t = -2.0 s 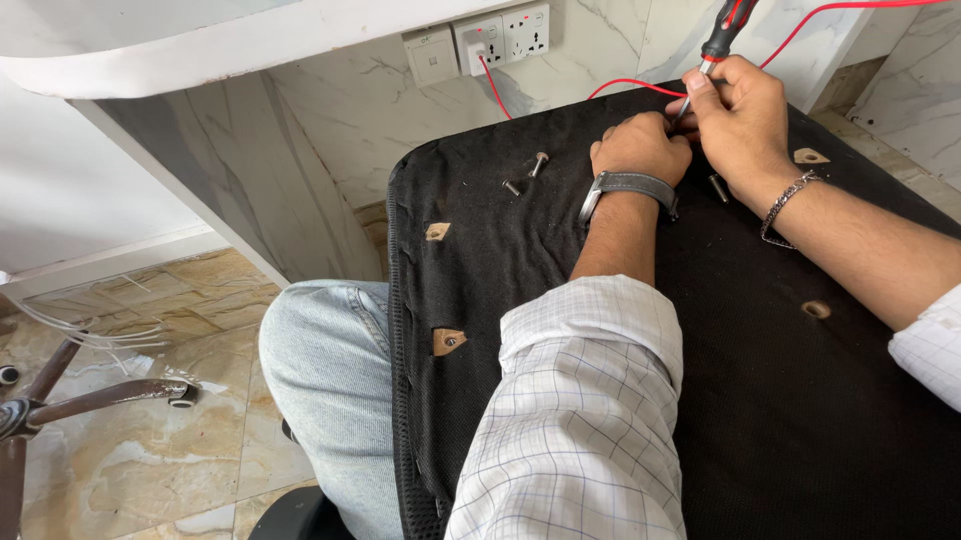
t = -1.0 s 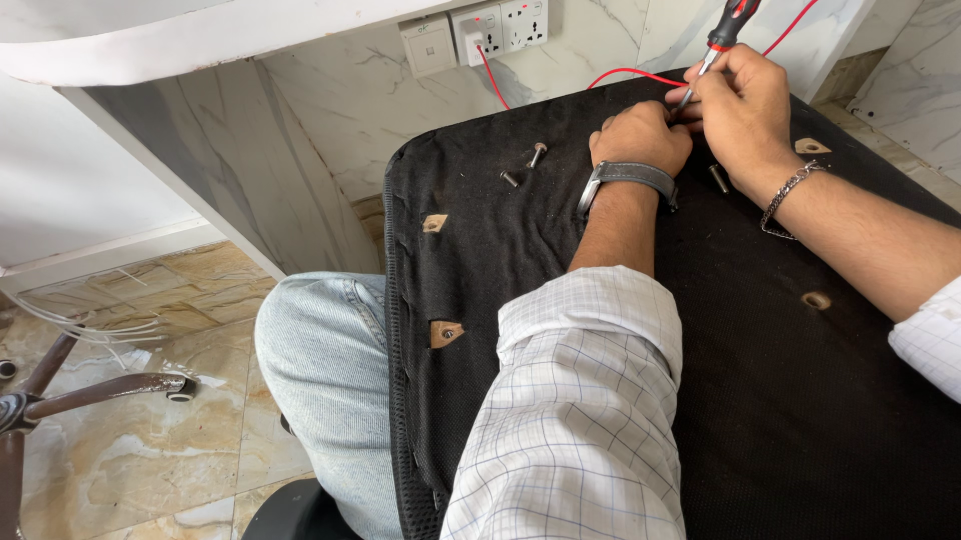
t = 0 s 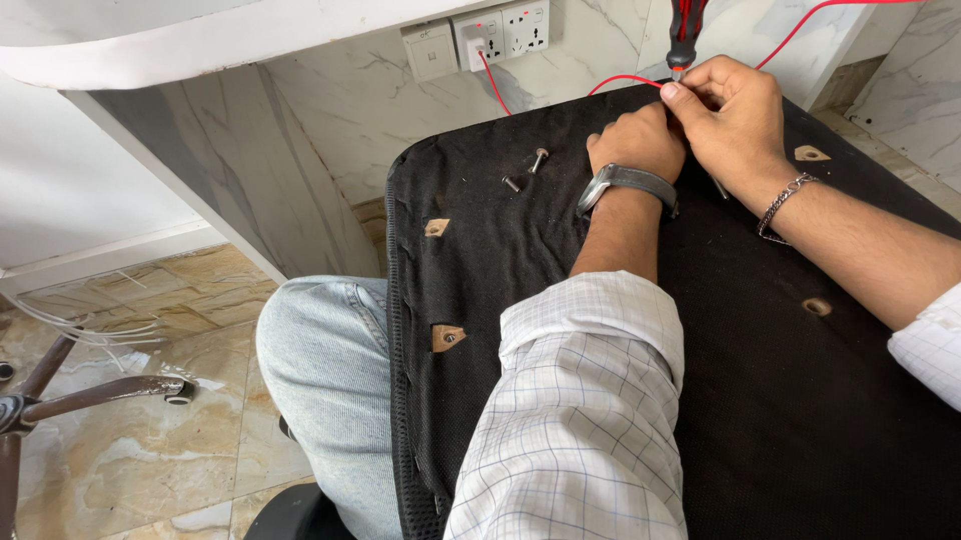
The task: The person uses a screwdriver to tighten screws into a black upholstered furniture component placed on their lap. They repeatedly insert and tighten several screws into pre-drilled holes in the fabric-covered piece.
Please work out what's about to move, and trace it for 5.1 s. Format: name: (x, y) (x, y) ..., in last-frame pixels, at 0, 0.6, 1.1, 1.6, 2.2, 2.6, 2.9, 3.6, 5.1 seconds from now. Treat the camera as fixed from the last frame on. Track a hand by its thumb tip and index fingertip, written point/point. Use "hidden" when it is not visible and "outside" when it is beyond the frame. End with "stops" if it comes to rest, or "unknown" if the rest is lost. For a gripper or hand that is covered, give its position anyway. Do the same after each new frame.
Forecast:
red and black screwdriver: (682, 51) (688, 48) (706, 41) (709, 42) (693, 50) (697, 51) (690, 46) (697, 45) (710, 41)
right hand: (672, 87)/(677, 91) (673, 88)/(679, 93) (685, 81)/(680, 87) (682, 82)/(682, 87) (674, 87)/(667, 89) (676, 91)/(681, 95) (673, 91)/(679, 88) (682, 84)/(679, 91) (686, 87)/(700, 85)

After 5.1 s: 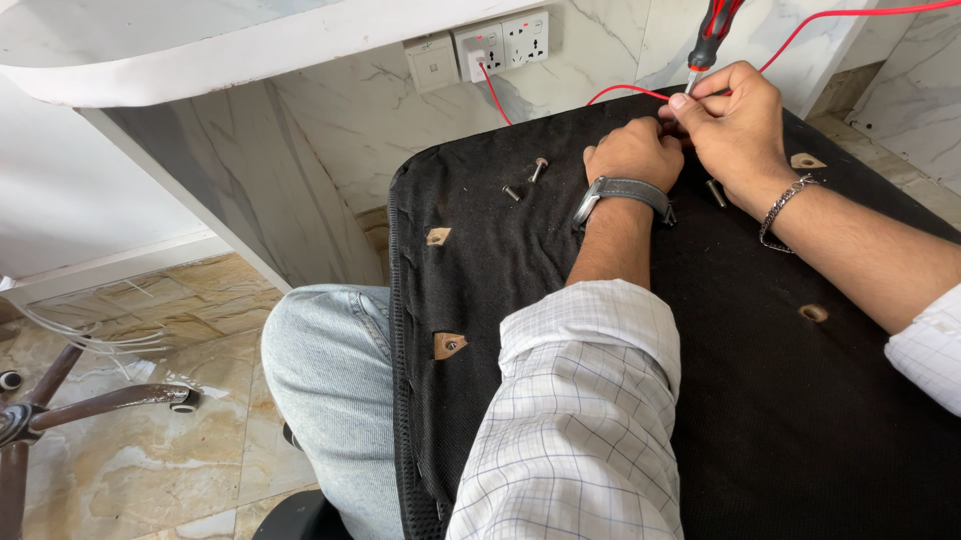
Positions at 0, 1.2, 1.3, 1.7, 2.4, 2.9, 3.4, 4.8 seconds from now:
red and black screwdriver: (704, 52) (694, 60) (696, 59) (699, 55) (676, 63) (706, 51) (713, 57) (689, 57)
right hand: (681, 97)/(696, 95) (670, 101)/(681, 102) (672, 102)/(683, 104) (675, 100)/(677, 101) (664, 106)/(672, 108) (684, 100)/(671, 100) (680, 98)/(683, 104) (672, 105)/(676, 102)

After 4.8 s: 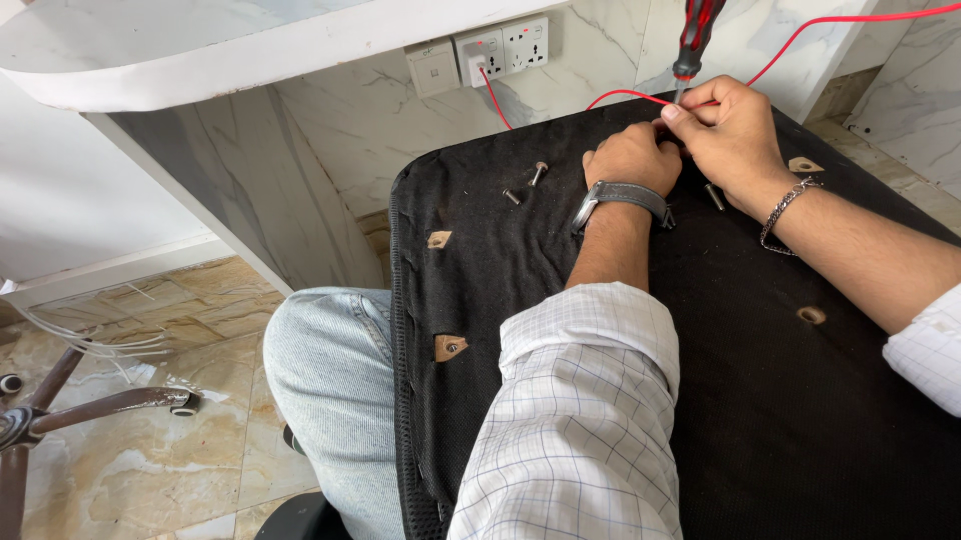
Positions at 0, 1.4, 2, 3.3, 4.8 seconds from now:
right hand: (671, 109)/(675, 106) (666, 111)/(667, 113) (676, 107)/(678, 107) (667, 112)/(676, 112) (660, 118)/(663, 122)

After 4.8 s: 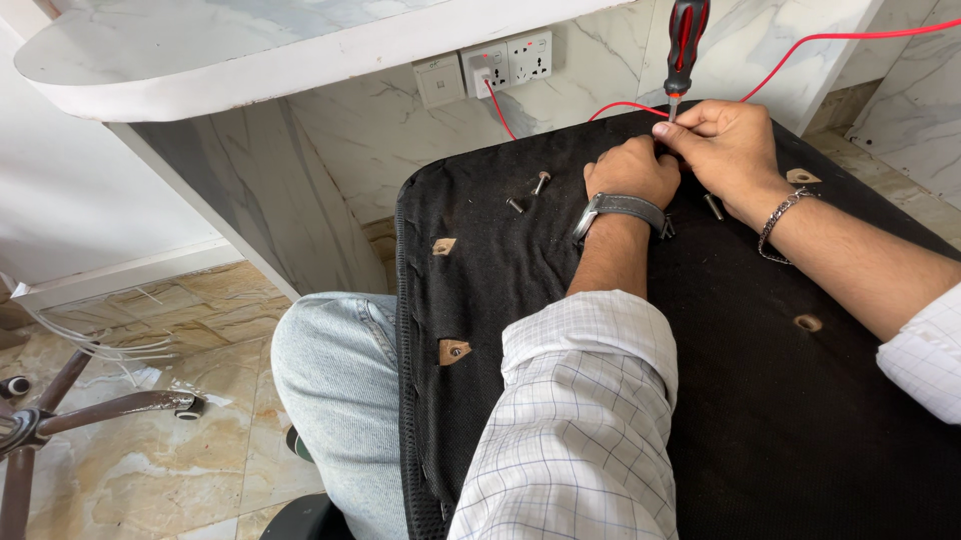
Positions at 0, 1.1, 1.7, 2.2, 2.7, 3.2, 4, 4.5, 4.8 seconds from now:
red and black screwdriver: (679, 78) (683, 79) (692, 74) (708, 71) (707, 71) (706, 70) (715, 71) stops
right hand: (661, 129)/(664, 133) (663, 126)/(672, 125) (669, 125)/(671, 128) (680, 121)/(669, 122) (679, 118)/(669, 122) (681, 119)/(680, 121) (685, 114)/(683, 118) (682, 113)/(686, 118) (684, 116)/(693, 116)

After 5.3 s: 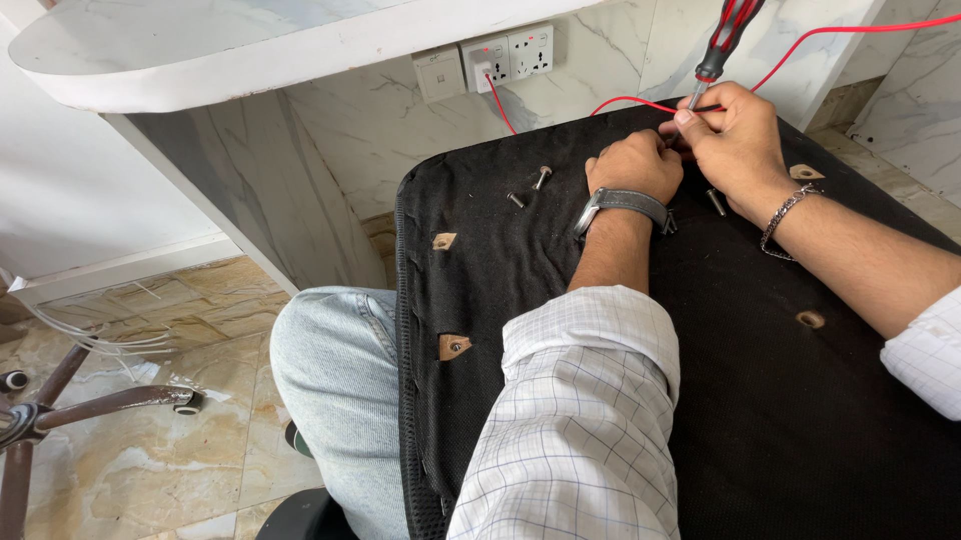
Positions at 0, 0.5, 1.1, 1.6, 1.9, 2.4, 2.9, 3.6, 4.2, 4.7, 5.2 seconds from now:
red and black screwdriver: (712, 63) (699, 67) (690, 68) (700, 65) (706, 66) (692, 68) (705, 64) (714, 62) (702, 64) (702, 64) (718, 71)

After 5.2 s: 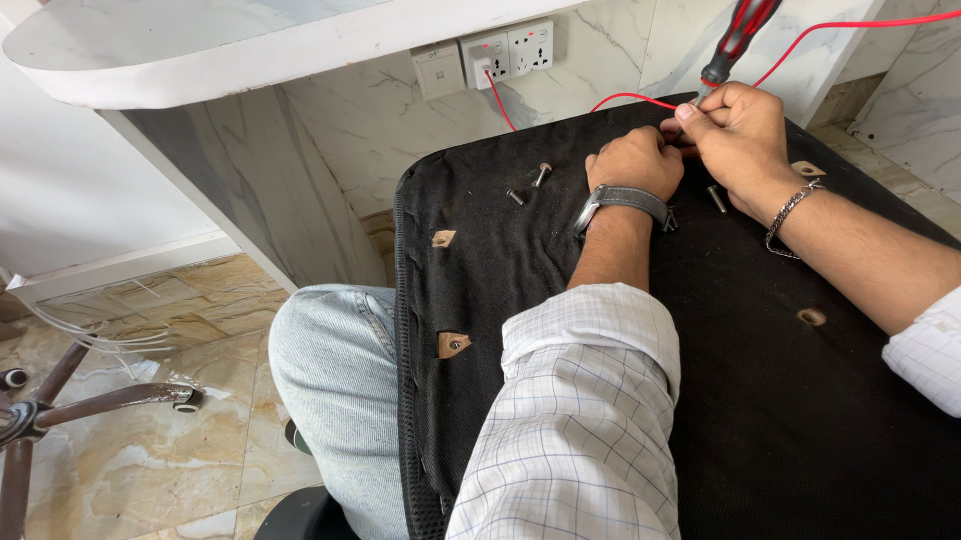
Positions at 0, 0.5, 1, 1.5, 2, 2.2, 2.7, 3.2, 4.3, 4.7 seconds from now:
red and black screwdriver: (719, 67) (692, 67) (694, 64) (690, 65) (686, 67) (689, 71) (684, 69) (699, 63) (718, 56) (716, 56)

